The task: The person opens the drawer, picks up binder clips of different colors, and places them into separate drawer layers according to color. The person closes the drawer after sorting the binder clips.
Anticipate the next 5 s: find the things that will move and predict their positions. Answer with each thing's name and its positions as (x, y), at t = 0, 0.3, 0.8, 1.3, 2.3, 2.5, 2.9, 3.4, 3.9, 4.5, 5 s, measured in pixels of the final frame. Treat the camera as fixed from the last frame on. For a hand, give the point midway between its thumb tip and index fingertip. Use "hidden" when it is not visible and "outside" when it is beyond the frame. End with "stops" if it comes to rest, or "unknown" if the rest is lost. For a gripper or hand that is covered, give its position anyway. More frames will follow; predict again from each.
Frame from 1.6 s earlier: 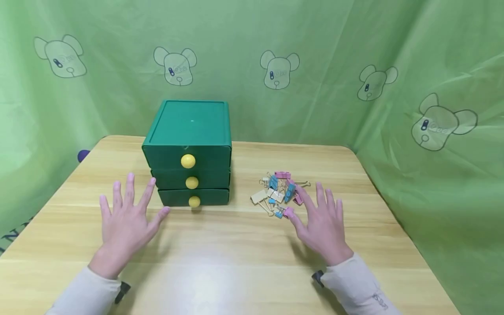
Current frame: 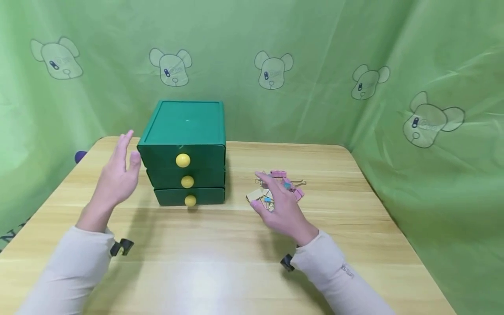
green drawer with yellow knob: (183, 157) (183, 157) (183, 157) (183, 157) (182, 156) (182, 157) (182, 160) (180, 166) (178, 174) (176, 181) (175, 181)
left hand: (149, 139) (149, 123) (167, 123) (171, 122) stops
right hand: (265, 187) (250, 185) (224, 179) (207, 172) (194, 166) (194, 168) (194, 172) (193, 181) (191, 193) (190, 201) (197, 202)

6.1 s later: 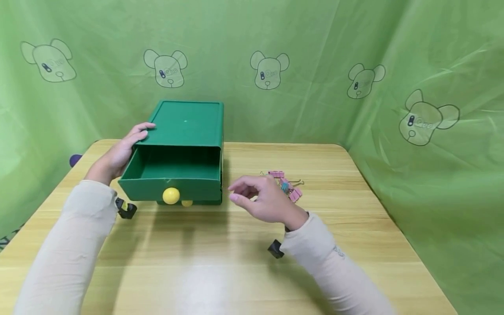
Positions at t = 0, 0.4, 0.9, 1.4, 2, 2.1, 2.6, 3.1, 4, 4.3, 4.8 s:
small pink binder clip: (281, 210) (281, 210) (281, 210) (281, 210) (281, 210) (281, 210) (281, 210) (282, 206) (278, 198) (276, 194) (273, 188)
right hand: (243, 195) (262, 188) (279, 191) (289, 199) (290, 206) (289, 208) (291, 210) (292, 206) (288, 197) (286, 195) (284, 189)

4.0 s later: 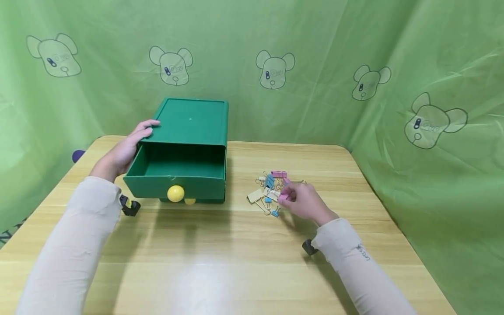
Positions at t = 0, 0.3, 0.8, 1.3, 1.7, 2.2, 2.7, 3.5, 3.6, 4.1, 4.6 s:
small pink binder clip: (283, 199) (281, 194) (278, 189) (276, 182) (275, 177) (273, 173) (269, 171) (259, 169) (259, 168) (253, 165) (246, 163)
right hand: (291, 198) (290, 195) (288, 189) (286, 180) (285, 177) (282, 174) (280, 172) (269, 170) (268, 169) (263, 167) (257, 164)

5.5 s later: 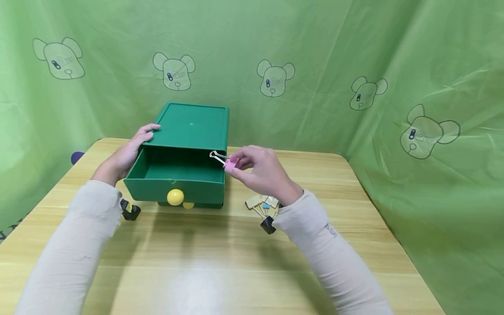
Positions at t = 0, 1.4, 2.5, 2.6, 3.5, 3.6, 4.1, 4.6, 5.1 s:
small pink binder clip: (230, 164) (217, 161) (208, 172) stops
right hand: (241, 167) (229, 161) (253, 163) (255, 163) (287, 180) (290, 182) (302, 193) (303, 201) (303, 202)

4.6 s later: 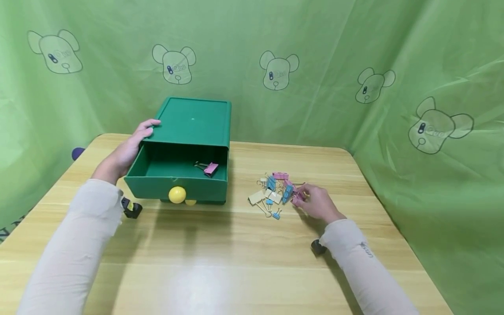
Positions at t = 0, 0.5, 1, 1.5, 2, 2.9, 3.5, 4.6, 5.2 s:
pink binder clip: (298, 199) (298, 200) (300, 200) (301, 200) (304, 198) (307, 195) (304, 191) (297, 181) (292, 177)
right hand: (307, 197) (307, 198) (309, 200) (310, 200) (313, 196) (316, 193) (313, 189) (305, 181) (300, 177)

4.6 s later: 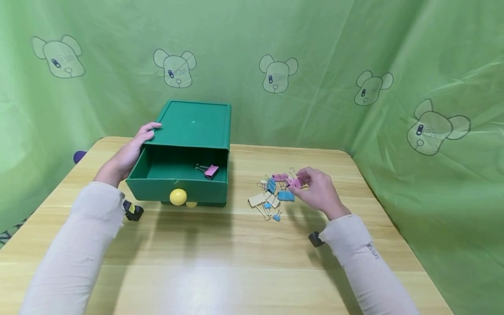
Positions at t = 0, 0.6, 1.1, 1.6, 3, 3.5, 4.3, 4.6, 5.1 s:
pink binder clip: (296, 183) (292, 179) (286, 175) (278, 172) (263, 165) (256, 162) (247, 160) (244, 159) (240, 158)
right hand: (304, 182) (300, 179) (294, 175) (287, 171) (273, 167) (267, 164) (259, 160) (255, 160) (250, 160)

